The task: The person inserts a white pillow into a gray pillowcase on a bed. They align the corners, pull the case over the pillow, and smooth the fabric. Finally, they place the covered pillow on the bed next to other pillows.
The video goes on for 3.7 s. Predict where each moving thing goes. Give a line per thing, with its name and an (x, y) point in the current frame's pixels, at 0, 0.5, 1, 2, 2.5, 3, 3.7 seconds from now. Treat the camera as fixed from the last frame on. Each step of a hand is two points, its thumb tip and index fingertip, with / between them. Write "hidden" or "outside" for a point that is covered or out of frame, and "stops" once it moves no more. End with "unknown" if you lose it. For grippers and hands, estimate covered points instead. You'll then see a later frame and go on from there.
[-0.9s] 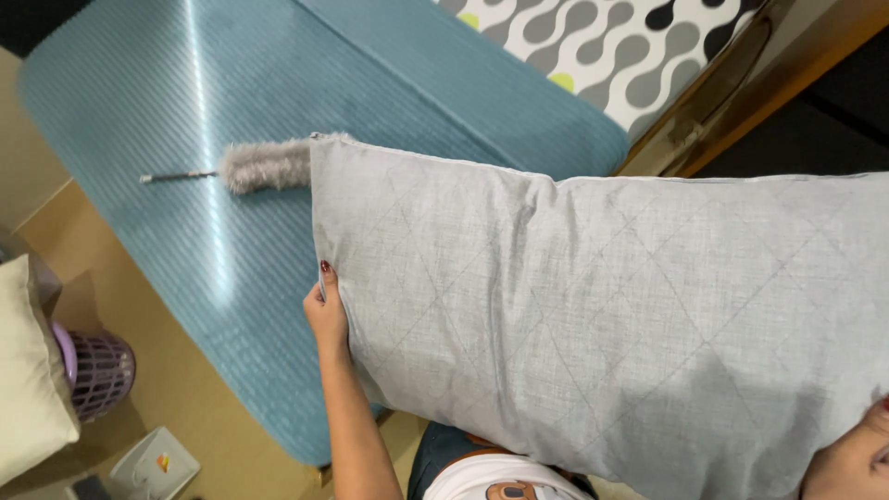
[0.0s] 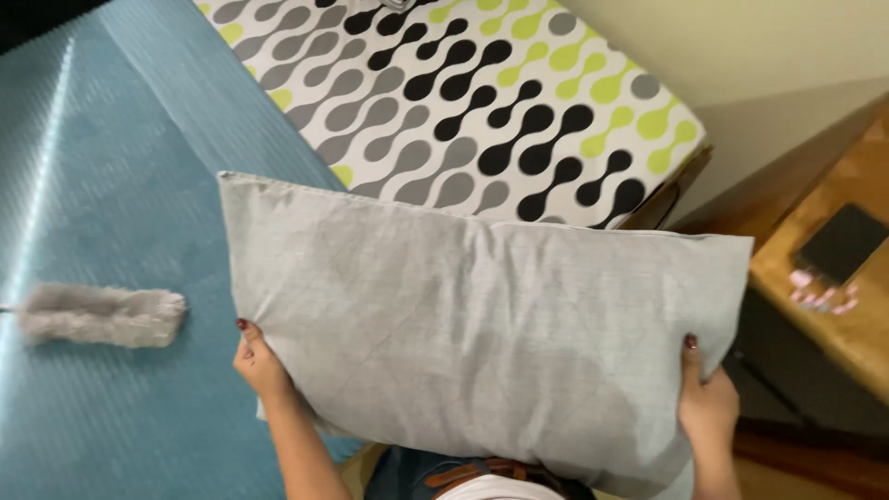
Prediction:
light gray pillow: (486, 340) (461, 267) (529, 92) (568, 68) (567, 76) (571, 54) (552, 62)
left hand: (245, 325)/(271, 333) (235, 314)/(246, 303) (287, 59)/(307, 77) (487, 115)/(491, 138) (488, 102)/(487, 125) (507, 97)/(500, 119) (559, 151)/(545, 172)
right hand: (691, 344)/(695, 356) (688, 251)/(683, 290) (743, 159)/(725, 165) (641, 95)/(642, 103) (602, 18)/(608, 25) outside (642, 27)/(639, 31)

